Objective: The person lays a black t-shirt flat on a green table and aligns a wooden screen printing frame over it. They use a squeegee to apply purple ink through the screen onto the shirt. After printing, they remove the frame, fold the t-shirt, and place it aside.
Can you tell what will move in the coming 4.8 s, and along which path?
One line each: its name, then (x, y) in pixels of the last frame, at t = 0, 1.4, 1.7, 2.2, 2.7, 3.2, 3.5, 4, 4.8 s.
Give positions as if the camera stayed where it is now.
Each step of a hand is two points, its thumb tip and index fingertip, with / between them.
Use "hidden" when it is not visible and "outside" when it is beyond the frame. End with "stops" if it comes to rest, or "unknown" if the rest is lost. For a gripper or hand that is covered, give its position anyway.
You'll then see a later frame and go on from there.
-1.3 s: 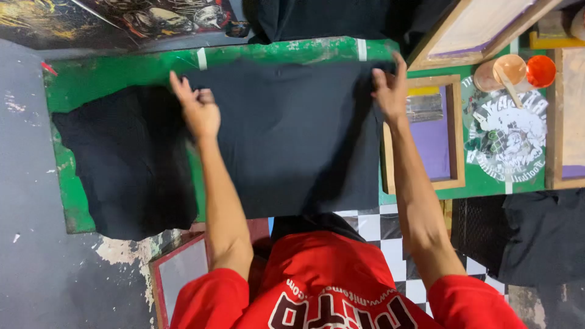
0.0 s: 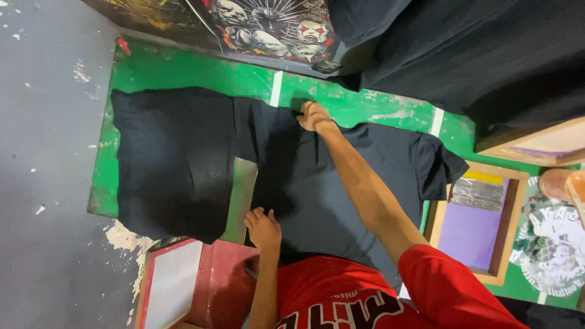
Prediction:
black t-shirt: (334, 187) (336, 189) (344, 183) (344, 146) (356, 145) (376, 162) (387, 170) (390, 171) (370, 165)
left hand: (271, 210)/(262, 211) (296, 159)/(287, 145) (312, 133)/(305, 115) (301, 87)/(295, 72) (262, 206)/(259, 205) (377, 136)/(378, 132) (418, 104)/(421, 91) (432, 100)/(433, 91) (335, 136)/(335, 118)
right hand: (303, 106)/(309, 106) (360, 159)/(379, 146) (373, 152)/(393, 138) (380, 114)/(402, 98) (380, 227)/(395, 222) (390, 236)/(393, 243) (401, 247)/(401, 249) (393, 259)/(391, 259) (394, 253)/(395, 257)

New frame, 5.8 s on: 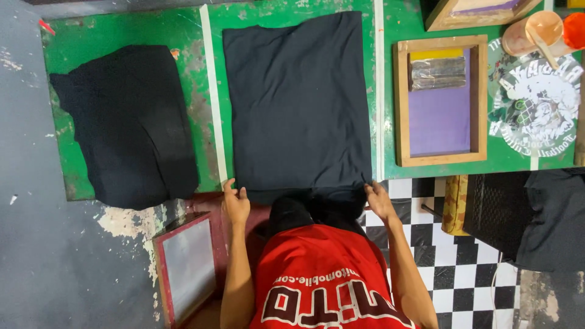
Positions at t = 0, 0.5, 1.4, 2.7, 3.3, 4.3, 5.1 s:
small wooden frame with purple screen: (441, 101) (441, 101) (441, 101) (441, 101) (449, 109) (440, 119) (372, 134)
squeegee with yellow blade: (437, 69) (437, 69) (437, 69) (437, 69) (437, 69) (437, 69) (374, 100)
left hand: (242, 189)/(234, 180) (248, 92)/(240, 76) (256, 35)/(249, 17) (386, 153)/(389, 138) (455, 115)/(452, 108) (433, 107)/(418, 92) (352, 125)/(333, 112)
right hand: (365, 185)/(365, 187) (328, 86)/(340, 77) (299, 39)/(315, 15) (450, 153)/(473, 141) (526, 120)/(531, 114) (511, 113)/(519, 100) (429, 134)/(439, 118)

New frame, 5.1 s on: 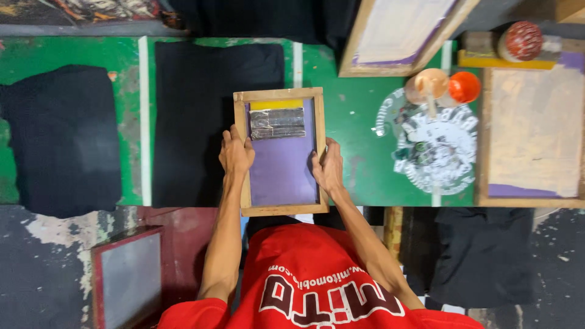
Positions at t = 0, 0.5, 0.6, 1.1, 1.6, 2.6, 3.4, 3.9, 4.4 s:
small wooden frame with purple screen: (282, 152) (214, 128) (214, 124) (216, 119) stops
squeegee with yellow blade: (277, 120) (203, 95) (202, 90) (199, 83) (199, 83) (203, 80) (195, 154) (204, 81) (201, 111)
left hand: (248, 140)/(232, 126) (172, 111)/(159, 98) (171, 107)/(159, 94) (171, 102)/(158, 89) (175, 108)/(156, 75) (207, 91)/(210, 66) (199, 159)/(205, 140) (206, 87)/(211, 69) (205, 119)/(208, 100)
right hand: (314, 153)/(324, 139) (229, 126)/(243, 117) (227, 121)/(242, 113) (228, 115)/(241, 107) (225, 111)/(241, 96) (230, 124)/(236, 111) stops

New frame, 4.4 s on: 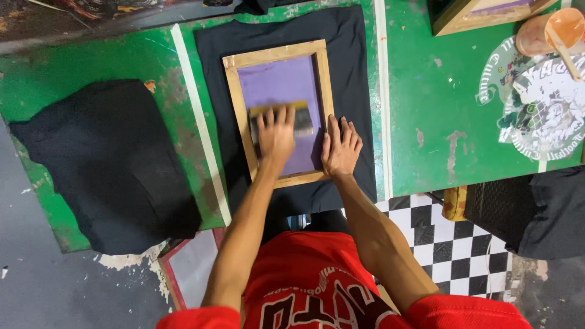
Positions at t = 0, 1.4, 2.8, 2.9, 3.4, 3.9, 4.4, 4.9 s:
squeegee with yellow blade: (281, 120) (289, 173) (288, 152) (283, 118) (280, 83) (286, 125) (288, 172) (280, 92)
left hand: (286, 127)/(291, 106) (294, 178)/(299, 159) (294, 168)/(299, 136) (289, 129)/(294, 102) (285, 93)/(291, 67) (292, 130)/(297, 111) (292, 181)/(296, 157) (279, 113)/(292, 77)

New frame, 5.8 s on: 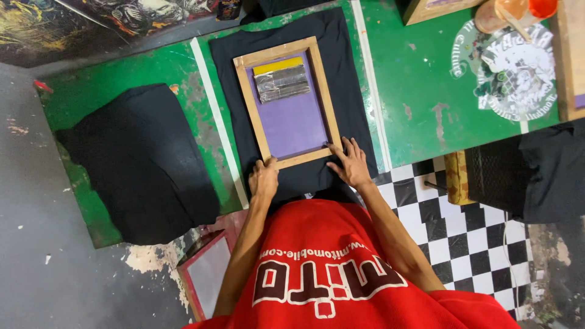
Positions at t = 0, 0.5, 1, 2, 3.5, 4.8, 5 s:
small wooden frame with purple screen: (288, 102) (291, 113) (291, 116) (291, 114) (287, 100) stops
squeegee with yellow blade: (282, 80) (282, 80) (282, 80) (282, 80) (282, 71) (288, 96) (298, 136)
left hand: (277, 172)/(273, 159) (275, 177)/(273, 163) (269, 176)/(270, 161) (275, 178)/(277, 167) (285, 100)/(282, 65) (288, 114)/(287, 90) (297, 152)/(296, 129)
right hand: (326, 165)/(329, 145) (332, 161)/(331, 149) (334, 160)/(333, 147) (332, 166)/(331, 156) (328, 118)/(330, 102) stops

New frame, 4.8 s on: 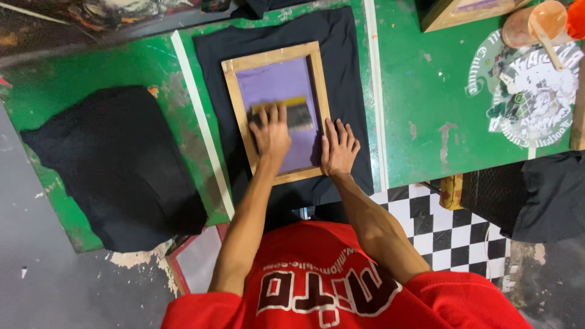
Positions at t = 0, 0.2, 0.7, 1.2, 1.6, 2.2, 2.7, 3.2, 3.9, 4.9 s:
squeegee with yellow blade: (281, 116) (289, 164) (279, 92) (285, 138) (288, 156) (278, 102) (288, 168) (275, 86) (284, 153) (268, 94)
left hand: (280, 129)/(280, 104) (288, 173)/(289, 149) (278, 106)/(279, 76) (284, 151)/(285, 125) (290, 169)/(290, 142) (277, 116)/(278, 89) (292, 181)/(289, 152) (274, 101)/(276, 73) (289, 169)/(284, 137) (278, 183)/(259, 163)
right hand: (323, 138)/(327, 120) (323, 139)/(327, 121) (324, 139)/(329, 121) (324, 140)/(328, 122) (325, 140)/(328, 122) (324, 141)/(328, 124) (323, 141)/(327, 123) (324, 142)/(329, 124) (322, 144)/(326, 126) (310, 158)/(317, 135)

